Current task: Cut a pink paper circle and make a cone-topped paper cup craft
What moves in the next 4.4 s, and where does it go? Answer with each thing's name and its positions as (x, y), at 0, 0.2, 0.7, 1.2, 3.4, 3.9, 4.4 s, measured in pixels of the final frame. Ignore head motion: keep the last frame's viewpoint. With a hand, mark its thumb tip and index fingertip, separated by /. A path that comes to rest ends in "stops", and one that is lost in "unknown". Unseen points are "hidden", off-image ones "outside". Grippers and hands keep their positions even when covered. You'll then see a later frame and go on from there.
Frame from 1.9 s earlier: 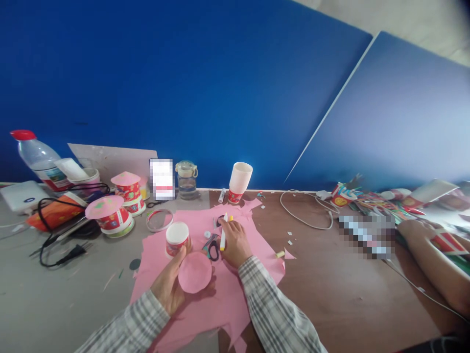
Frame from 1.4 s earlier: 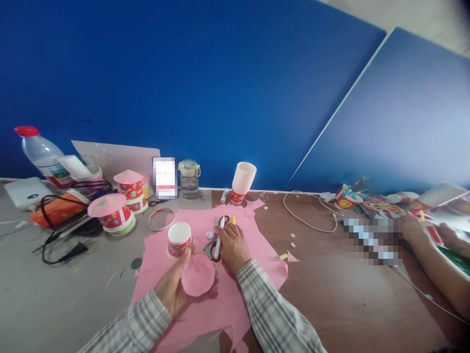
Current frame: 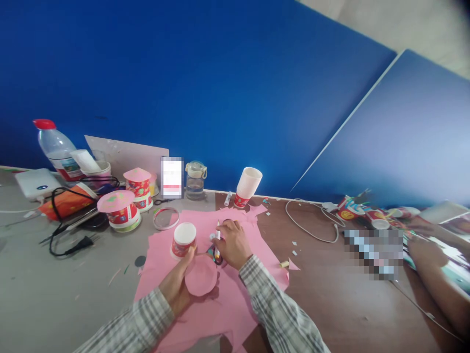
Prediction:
pink paper cone: (201, 275) (202, 273) (202, 273) (196, 277) (201, 267) (199, 270) (202, 264)
white glue pen with yellow end: (217, 241) (220, 241) (226, 239) (234, 238) stops
small white cap: (212, 236) (213, 236) (221, 238) (198, 270) (199, 265) (198, 269) (200, 264)
right hand: (213, 237)/(214, 230) (210, 239)/(211, 237) (221, 237)/(215, 236) (198, 272)/(195, 269) (202, 265)/(201, 268) (198, 271)/(197, 269) (201, 265)/(201, 263)

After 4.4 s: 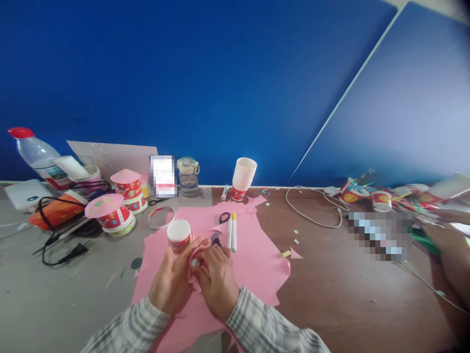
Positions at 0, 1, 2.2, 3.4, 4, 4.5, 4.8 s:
pink paper cone: (196, 263) (193, 262) (194, 262) (194, 266) (194, 267) (191, 283) (193, 273)
small white cap: (195, 263) (202, 260) (196, 272) (188, 276) (185, 290) (199, 287) (201, 266)
right hand: (195, 264)/(195, 262) (207, 261)/(200, 262) (200, 271)/(196, 272) (189, 278)/(185, 273) (185, 288)/(178, 289) (197, 284)/(190, 285) (202, 267)/(195, 264)

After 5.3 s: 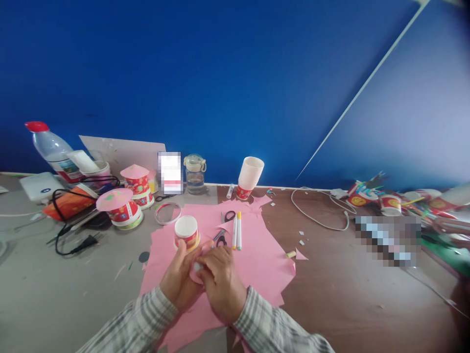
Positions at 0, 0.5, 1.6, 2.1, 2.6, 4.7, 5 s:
pink paper cone: (197, 270) (195, 269) (204, 259) (202, 259) (202, 262) (203, 270) (209, 267)
small white cap: (198, 267) (193, 275) (199, 273) (197, 282) (206, 260) (205, 255) (210, 249)
left hand: (183, 241)/(211, 240) (182, 241)/(211, 239) (201, 253)/(210, 244) (200, 250)/(213, 246) (194, 242)/(210, 241) (184, 246)/(215, 242) (186, 248)/(216, 240)
right hand: (200, 268)/(194, 266) (193, 273)/(189, 278) (200, 272)/(198, 273) (198, 281)/(193, 283) (208, 259)/(202, 255) (208, 257)/(205, 258) (213, 251)/(211, 251)

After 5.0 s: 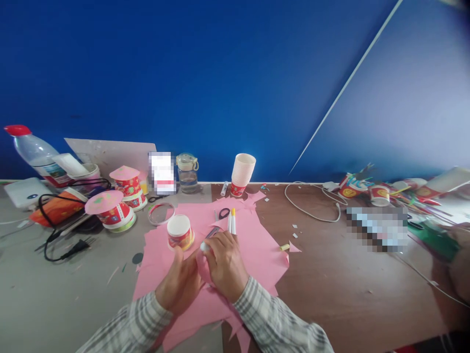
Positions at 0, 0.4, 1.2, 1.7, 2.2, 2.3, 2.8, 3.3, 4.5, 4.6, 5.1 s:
small white cap: (203, 247) (207, 244) (204, 242) (210, 237) (195, 256) (194, 254) (205, 242) (199, 252) (195, 254) (198, 250) (210, 237)
left hand: (178, 247)/(209, 238) (177, 246)/(209, 236) (174, 239)/(207, 237) (201, 263)/(213, 251) (180, 241)/(205, 243) (181, 243)/(203, 242) (177, 244)/(203, 233) (173, 238)/(205, 233) (176, 241)/(208, 239) stops
right hand: (206, 249)/(204, 249) (210, 246)/(207, 246) (208, 245)/(203, 243) (213, 240)/(210, 236) (198, 257)/(193, 257) (197, 256)/(194, 257) (209, 244)/(205, 242) (204, 251)/(200, 253) (199, 255)/(196, 258) (201, 252)/(200, 254) (214, 239)/(209, 236)

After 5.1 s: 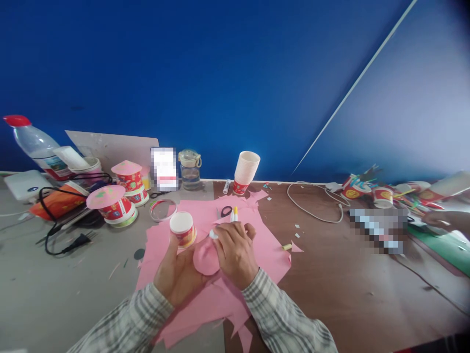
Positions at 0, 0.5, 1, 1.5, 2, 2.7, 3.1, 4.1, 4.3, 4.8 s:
pink paper cone: (206, 257) (197, 250) (191, 266) (193, 261) (198, 261) (203, 262) (203, 262) (199, 261) (199, 260) (204, 258)
small white cap: (213, 234) (206, 246) (193, 256) (199, 251) (206, 246) (204, 246) (203, 246) (201, 250) (201, 251) (207, 243)
left hand: (176, 237)/(212, 234) (181, 236)/(200, 229) (182, 236)/(201, 238) (181, 237)/(204, 234) (181, 240)/(203, 232) (177, 237)/(205, 233) (199, 251)/(208, 248) (183, 239)/(207, 233) stops
right hand: (217, 237)/(212, 233) (211, 247)/(207, 246) (198, 256)/(195, 259) (202, 253)/(200, 255) (210, 248)/(208, 250) (208, 247)/(204, 249) (207, 247)/(207, 251) (201, 254)/(200, 256) (202, 252)/(201, 252) (205, 245)/(209, 248)

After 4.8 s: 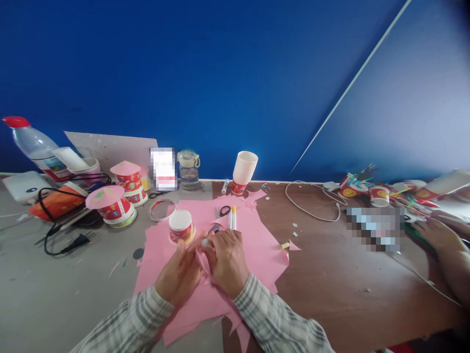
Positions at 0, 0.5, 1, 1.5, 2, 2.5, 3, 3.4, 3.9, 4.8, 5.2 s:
pink paper cone: (203, 257) (204, 254) (200, 253) (199, 253) (194, 253) (190, 251) (199, 261) (212, 198) (177, 218) (172, 222) (169, 227)
small white cap: (206, 242) (210, 239) (228, 226) (227, 228) (215, 239) (217, 241) (217, 241) (217, 241) (217, 241) (217, 241) hidden
left hand: (181, 240)/(204, 232) (201, 257)/(200, 234) (192, 244)/(202, 236) (187, 242)/(204, 239) (178, 239)/(197, 236) (173, 236)/(195, 233) (176, 244)/(199, 232) (172, 244)/(156, 215) (187, 239)/(169, 214) (187, 239)/(176, 221) (185, 239)/(177, 223)
right hand: (204, 244)/(208, 246) (210, 240)/(213, 246) (229, 229)/(230, 228) (229, 232)/(226, 228) (219, 240)/(214, 234) (225, 231)/(218, 227) (208, 246)/(213, 256) (222, 190)/(220, 196) (180, 208)/(182, 212) (170, 205)/(163, 203) (165, 226)/(155, 222)

